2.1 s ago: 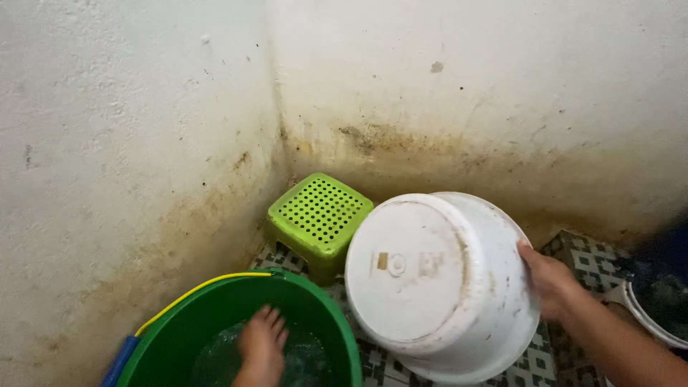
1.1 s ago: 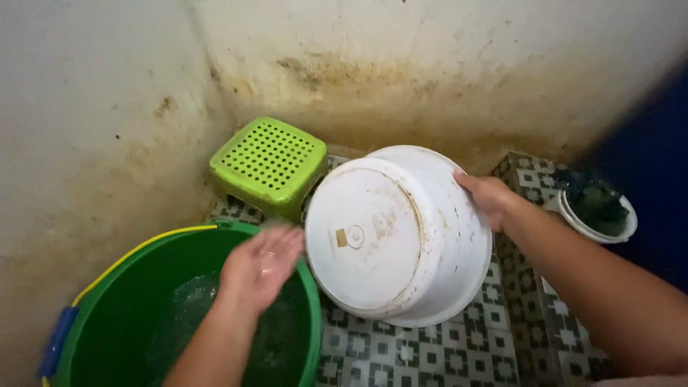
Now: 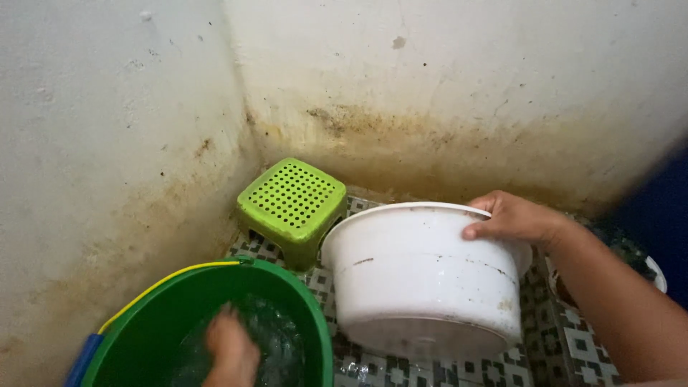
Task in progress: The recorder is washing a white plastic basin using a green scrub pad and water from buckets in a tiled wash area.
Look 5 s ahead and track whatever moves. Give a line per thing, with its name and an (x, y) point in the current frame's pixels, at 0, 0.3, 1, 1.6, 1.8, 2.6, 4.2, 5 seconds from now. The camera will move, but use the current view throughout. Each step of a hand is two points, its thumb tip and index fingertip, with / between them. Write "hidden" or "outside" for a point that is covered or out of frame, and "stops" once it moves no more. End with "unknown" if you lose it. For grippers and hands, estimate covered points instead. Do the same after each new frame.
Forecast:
white plastic basin: (426, 279) (412, 269) (415, 235) (455, 248) (459, 230) (411, 119) (272, 153) (272, 153)
green bucket with yellow handle: (210, 333) (210, 333) (210, 333) (210, 333) (210, 333) (241, 309) (259, 314) (174, 274)
left hand: (232, 295)/(241, 286) (298, 239)/(322, 237) (248, 297)/(261, 296) (273, 240)/(291, 244) (248, 253)/(253, 252) (240, 289)/(228, 266) (215, 294)/(205, 299) (175, 250)/(184, 263)
right hand: (461, 230)/(461, 235) (421, 250)/(423, 242) (407, 278)/(404, 266) (510, 198)/(511, 205) (540, 199)/(537, 210) (472, 159)/(490, 126) (373, 344)/(368, 328) unknown

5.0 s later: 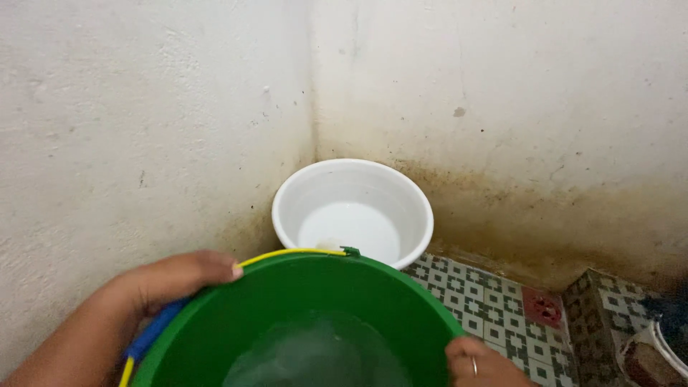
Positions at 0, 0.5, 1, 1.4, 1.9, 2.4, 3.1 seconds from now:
green bucket with yellow handle: (301, 328) (322, 327) (355, 310) (357, 301) (376, 290) (347, 296) (365, 265)
left hand: (241, 278)/(244, 291) (233, 242)/(251, 249) (252, 232)/(258, 244) (243, 230)/(245, 244) (238, 228)/(240, 242) (236, 216)/(238, 229) (237, 184)/(226, 192)

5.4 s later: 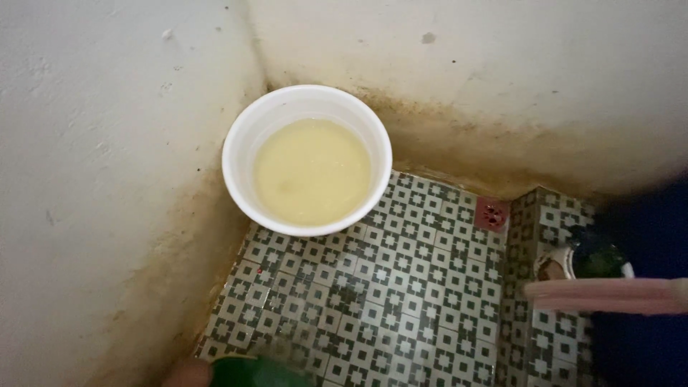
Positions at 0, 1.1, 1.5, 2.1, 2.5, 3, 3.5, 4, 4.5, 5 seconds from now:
white plastic basin: (307, 160) (307, 160) (307, 160) (307, 160) (307, 160) (307, 160) (307, 160) (307, 160) (307, 160) (182, 222)
green bucket with yellow handle: hidden hidden hidden (303, 323) (278, 334) (274, 329) stops

